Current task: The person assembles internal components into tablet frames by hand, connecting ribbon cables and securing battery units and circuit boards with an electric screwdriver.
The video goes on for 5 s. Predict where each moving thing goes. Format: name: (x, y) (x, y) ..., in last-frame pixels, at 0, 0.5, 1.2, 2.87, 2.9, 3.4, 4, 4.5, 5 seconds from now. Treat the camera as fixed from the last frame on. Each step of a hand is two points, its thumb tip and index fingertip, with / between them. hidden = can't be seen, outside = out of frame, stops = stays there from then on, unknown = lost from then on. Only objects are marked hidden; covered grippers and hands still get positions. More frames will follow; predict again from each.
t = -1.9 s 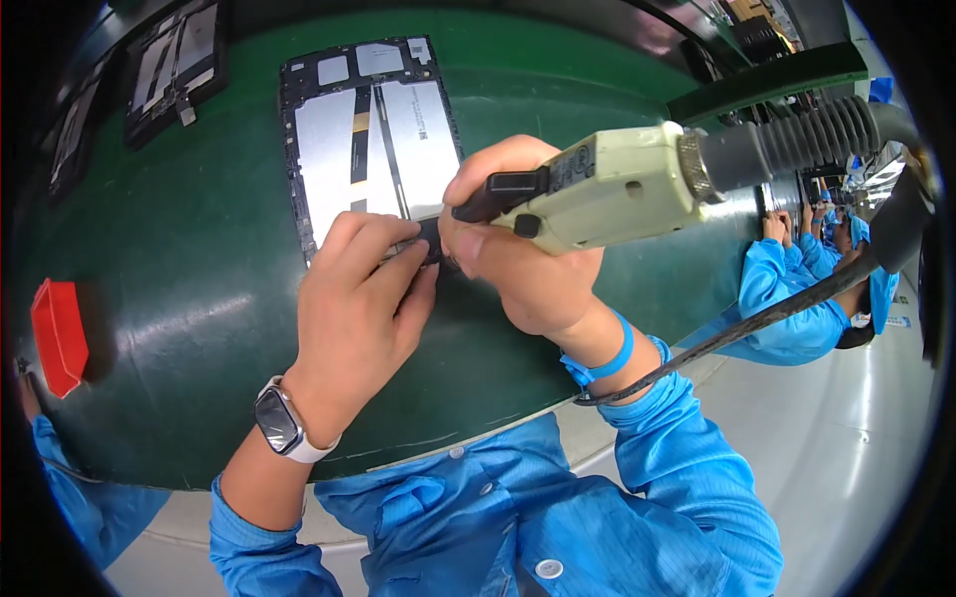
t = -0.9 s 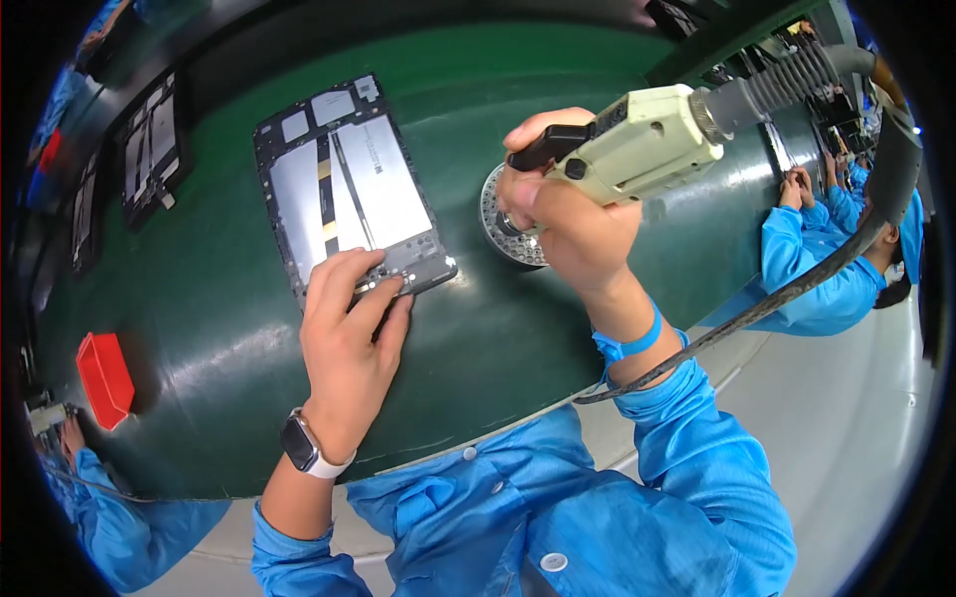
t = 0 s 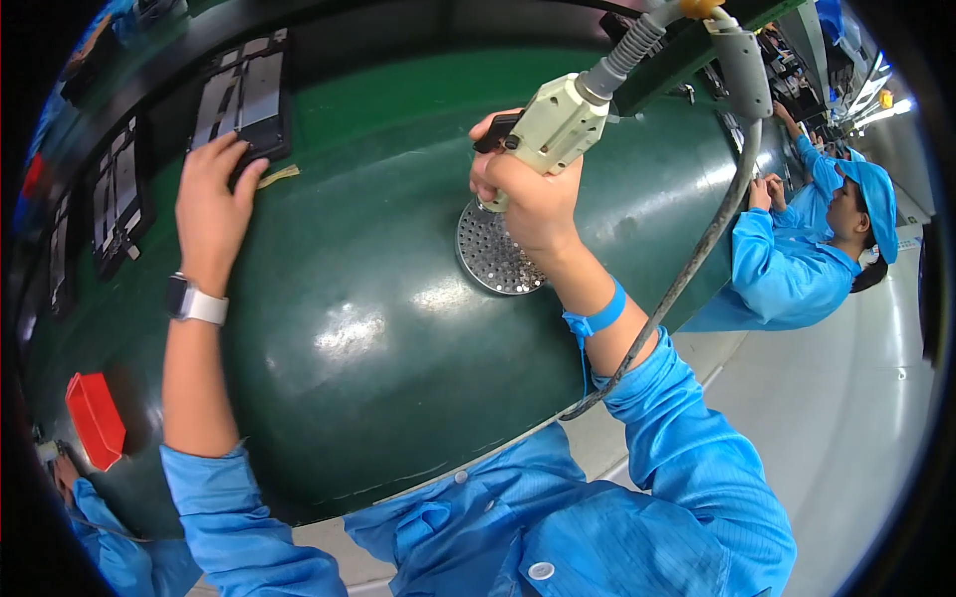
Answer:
pale green electric screwdriver: (556, 127) (569, 127) (562, 100) (631, 199) (641, 197) (648, 207) (615, 211) (614, 204) (616, 196)
black tablet frame with silver panel: (242, 101) (171, 122) stops
black tablet frame with silver panel: (117, 194) (127, 180) (317, 224) (366, 217) (359, 215) (351, 225) (384, 205) (405, 193) (405, 185)
left hand: (247, 158)/(234, 143) (119, 210)/(128, 229) (266, 298)/(255, 269) (453, 319)/(456, 297) (455, 321)/(458, 300) (462, 327)/(464, 293) (460, 307)/(465, 282) (472, 292)/(476, 272) (469, 283)/(473, 263)
right hand: (488, 158)/(483, 130) (507, 164)/(502, 137) (504, 136)/(499, 114) (514, 245)/(522, 193) (515, 250)/(524, 197) (554, 236)/(549, 177) (517, 252)/(514, 214) (513, 245)/(510, 194) (515, 237)/(515, 196)

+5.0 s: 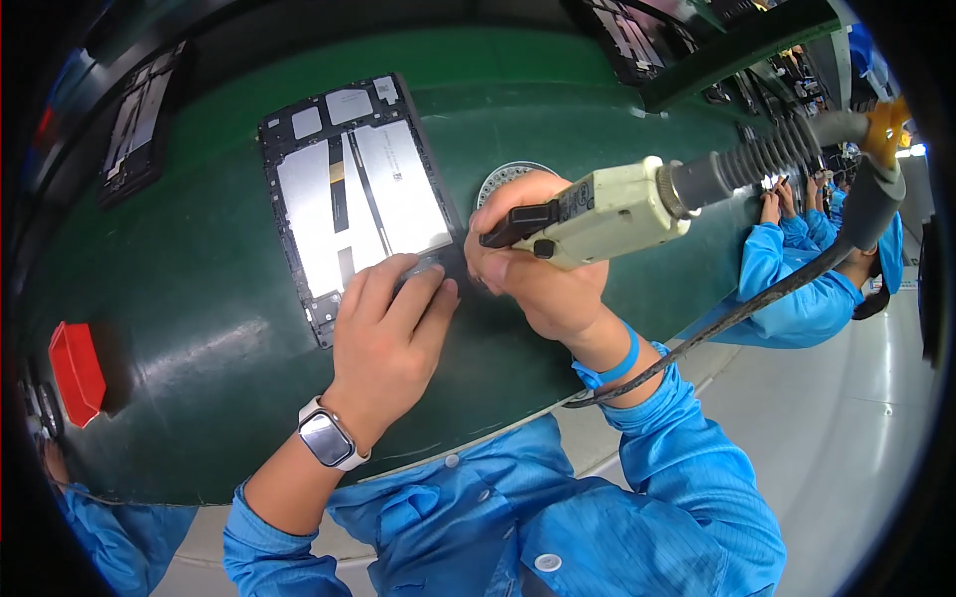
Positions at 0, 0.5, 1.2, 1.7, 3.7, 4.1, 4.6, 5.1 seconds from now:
pale green electric screwdriver: (609, 213) (654, 167) (584, 167) (605, 217) (607, 186) (657, 154) (601, 132) (610, 143)
black tablet frame with silver panel: (356, 201) (336, 194) (312, 207) (294, 207) (328, 186) (310, 115) (223, 43) (223, 43)
black tablet frame with silver panel: (624, 37) (624, 37) (624, 37) (624, 37) (624, 37) (624, 37) (624, 37) (539, 3)
left hand: (440, 308)/(445, 287) (425, 304)/(428, 282) (406, 318)/(413, 299) (380, 321)/(368, 287) (375, 313)/(372, 291) (296, 241)/(300, 220) (358, 53)/(353, 33) (534, 60)/(507, 22)
right hand: (486, 263)/(485, 213) (532, 196)/(530, 150) (497, 211)/(486, 175) (447, 261)/(442, 201) (468, 226)/(474, 166) (552, 168)/(555, 128) (531, 151)/(531, 124) (529, 152)/(537, 127)

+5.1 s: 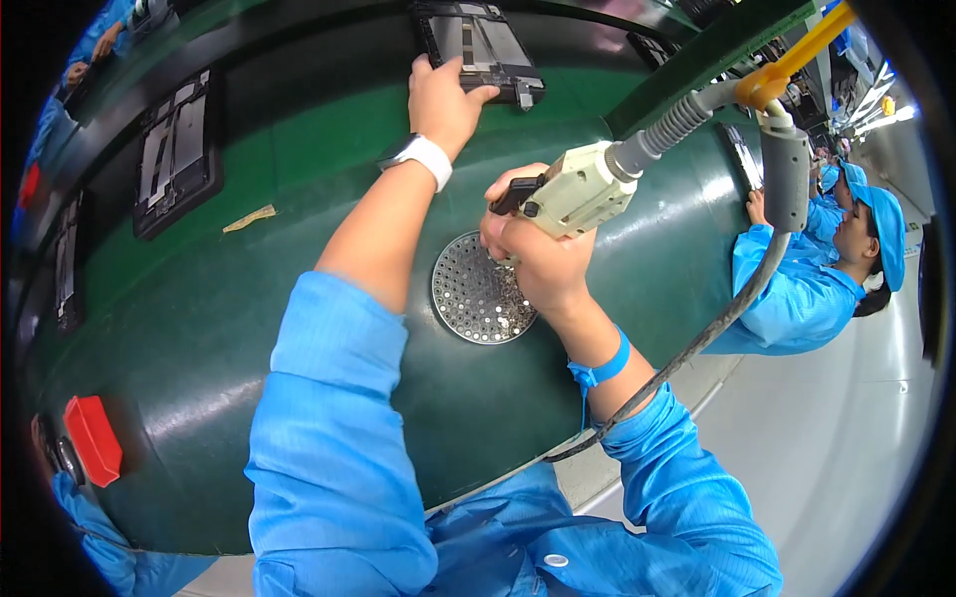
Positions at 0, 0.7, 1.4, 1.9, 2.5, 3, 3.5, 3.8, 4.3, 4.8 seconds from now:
pale green electric screwdriver: (580, 191) (616, 183) (619, 190) (552, 194) (516, 213) (617, 213) (603, 207) (605, 206) (564, 173) (511, 207)
black tablet frame with silver panel: (478, 48) (284, 283) (290, 281) (284, 270) (283, 266) (297, 259) (306, 261) (303, 263) (277, 276) (270, 280)
left hand: (490, 94)/(455, 58) (277, 375)/(254, 341) (367, 346)/(372, 328) (377, 346)/(373, 331) (379, 347)/(378, 330) (374, 345)/(370, 330) (370, 350)/(371, 331) (352, 362)/(367, 337) (350, 367)/(363, 345) (352, 362)/(353, 345)
right hand: (496, 219)/(500, 188) (535, 231)/(531, 189) (536, 231)/(538, 192) (409, 277)/(397, 225) (380, 293)/(364, 250) (514, 253)/(509, 214) (506, 246)/(505, 211) (506, 247)/(505, 214) (371, 289)/(354, 235) (328, 321)/(308, 287)

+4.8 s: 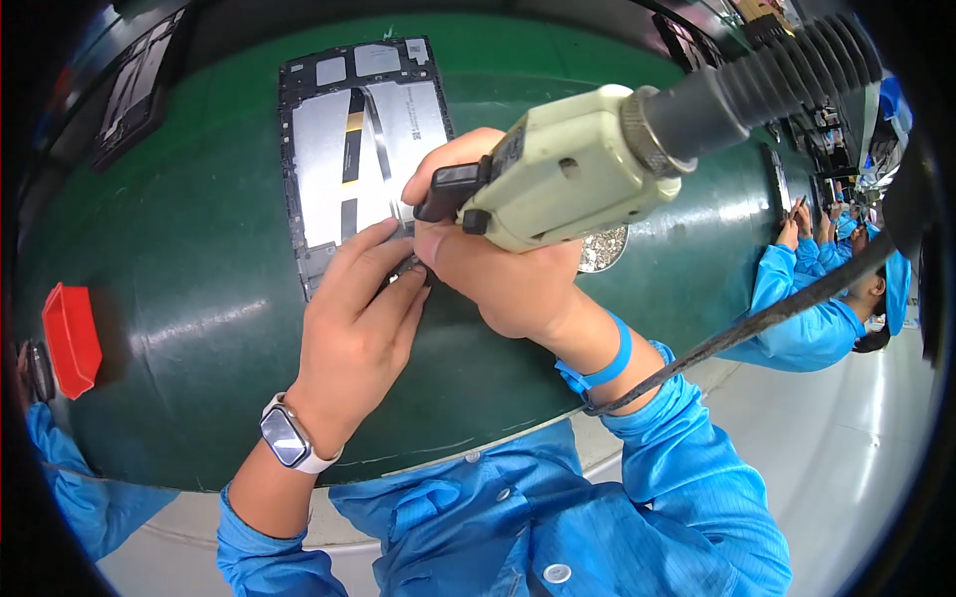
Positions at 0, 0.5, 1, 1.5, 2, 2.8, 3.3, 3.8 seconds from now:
pale green electric screwdriver: (575, 169) (646, 151) (651, 166) (660, 174) (650, 176) (430, 123) stops
black tablet frame with silver panel: (367, 161) (376, 159) (385, 154) (388, 154) (385, 157) (369, 119) outside outside
left hand: (411, 291)/(420, 270) (411, 293)/(411, 261) (402, 267)/(404, 250) (408, 281)/(410, 256) (405, 283)/(406, 261) (380, 241)/(368, 208) (339, 58)/(340, 32) (368, 70)/(365, 49)
right hand: (432, 226)/(425, 177) (526, 200)/(525, 137) (586, 192)/(593, 144) (592, 199)/(603, 149) (587, 198)/(604, 146) (660, 200)/(683, 119) unknown

